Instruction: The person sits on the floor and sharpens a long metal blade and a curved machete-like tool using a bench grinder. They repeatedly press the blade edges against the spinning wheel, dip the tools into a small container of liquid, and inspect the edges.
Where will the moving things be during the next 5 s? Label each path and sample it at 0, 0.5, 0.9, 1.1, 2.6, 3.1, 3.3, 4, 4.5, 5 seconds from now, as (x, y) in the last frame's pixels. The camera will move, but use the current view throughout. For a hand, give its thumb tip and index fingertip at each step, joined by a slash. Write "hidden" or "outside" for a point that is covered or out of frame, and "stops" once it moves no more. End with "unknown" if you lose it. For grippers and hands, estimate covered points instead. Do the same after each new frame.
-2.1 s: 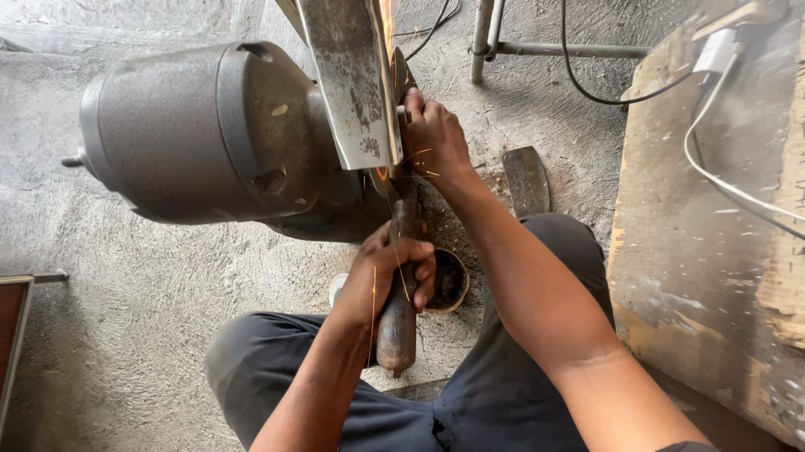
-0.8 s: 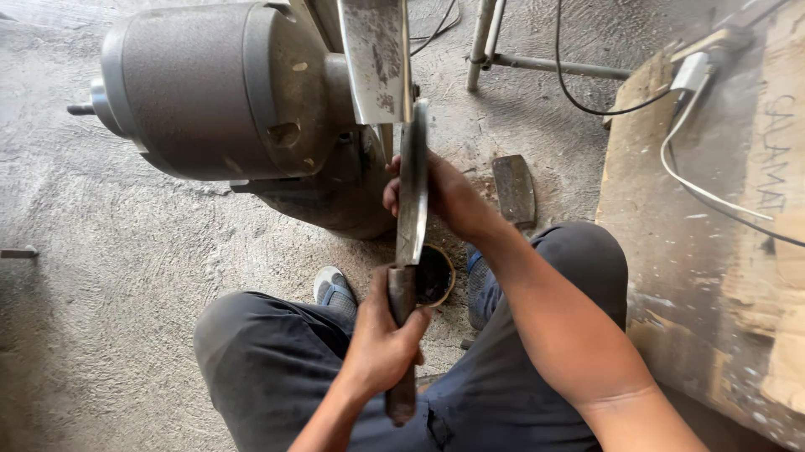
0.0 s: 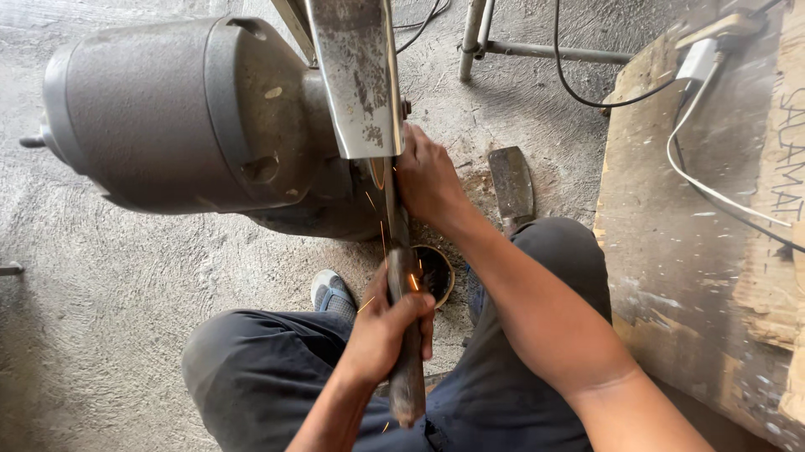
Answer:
wooden-handled cleaver with a hole in the blade: (399, 249) (405, 221) (400, 230) (400, 256) (403, 239) (413, 276) (412, 244) (417, 284) (407, 273) (411, 263)
left hand: (430, 297)/(420, 282) (432, 265)/(423, 249) (425, 277)/(420, 259) (426, 312)/(419, 292) (431, 291)/(426, 271) (443, 333)/(435, 315) (439, 294)/(433, 275) (448, 346)/(438, 324) (388, 353)/(366, 319) (440, 312)/(431, 293)
right hand: (403, 147)/(403, 147) (403, 133)/(405, 112) (400, 134)/(399, 116) (403, 152)/(402, 149) (404, 129)/(399, 139) (412, 152)/(412, 170) (413, 126)/(413, 125) (409, 164)/(413, 174) (460, 181)/(402, 182) (414, 137)/(404, 158)

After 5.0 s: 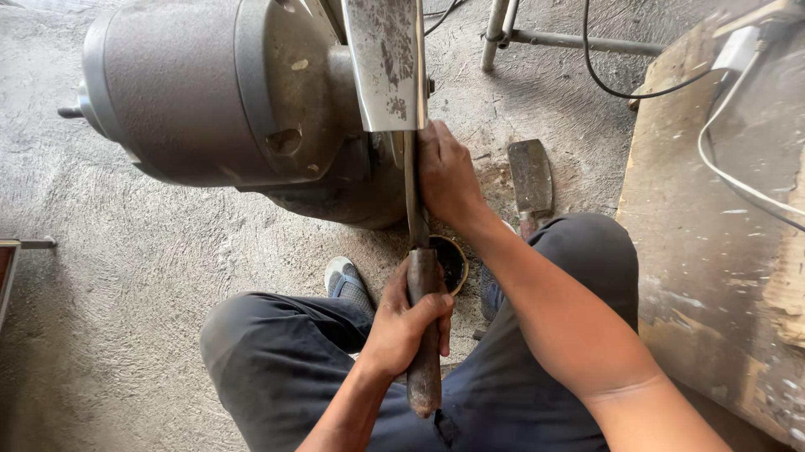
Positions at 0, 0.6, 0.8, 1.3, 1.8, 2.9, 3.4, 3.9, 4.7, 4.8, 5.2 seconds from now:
wooden-handled cleaver with a hole in the blade: (420, 249) (425, 279) (424, 260) (420, 194) (415, 167) (420, 246) (414, 232) (416, 183) (415, 174) (414, 182) (419, 257)
left hand: (448, 297)/(439, 279) (455, 332)/(446, 311) (453, 314)/(444, 299) (441, 231)/(437, 223) (437, 196)/(433, 190) (403, 325)/(378, 290) (444, 275)/(432, 261) (440, 200)/(433, 203) (437, 205)/(429, 201) (437, 218)/(426, 214) (446, 315)/(440, 296)
right hand: (427, 123)/(416, 145) (425, 150)/(424, 176) (428, 136)/(426, 162) (434, 70)/(425, 107) (437, 53)/(423, 90) (477, 149)/(416, 154) (416, 122)/(411, 131) (419, 45)/(425, 50) (423, 73)/(431, 61) (428, 76)/(419, 104) (423, 134)/(423, 146)

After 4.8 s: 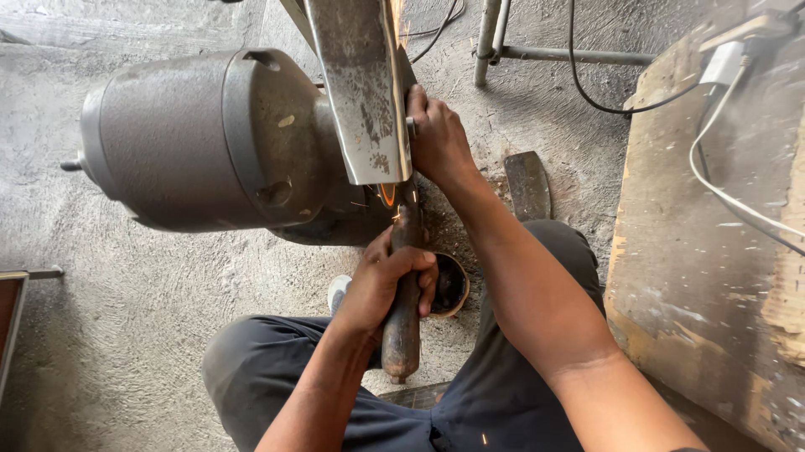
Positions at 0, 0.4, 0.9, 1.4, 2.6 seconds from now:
wooden-handled cleaver with a hole in the blade: (407, 211) (413, 288) (411, 255) (412, 206) (422, 300)
left hand: (428, 254)/(418, 248) (439, 351)/(434, 329) (433, 312)/(430, 301) (428, 235)/(422, 230) (400, 379)/(374, 337)
right hand: (420, 104)/(412, 130) (415, 165)/(416, 175) (415, 156)/(415, 147) (427, 77)/(424, 115) (475, 202)/(417, 208)

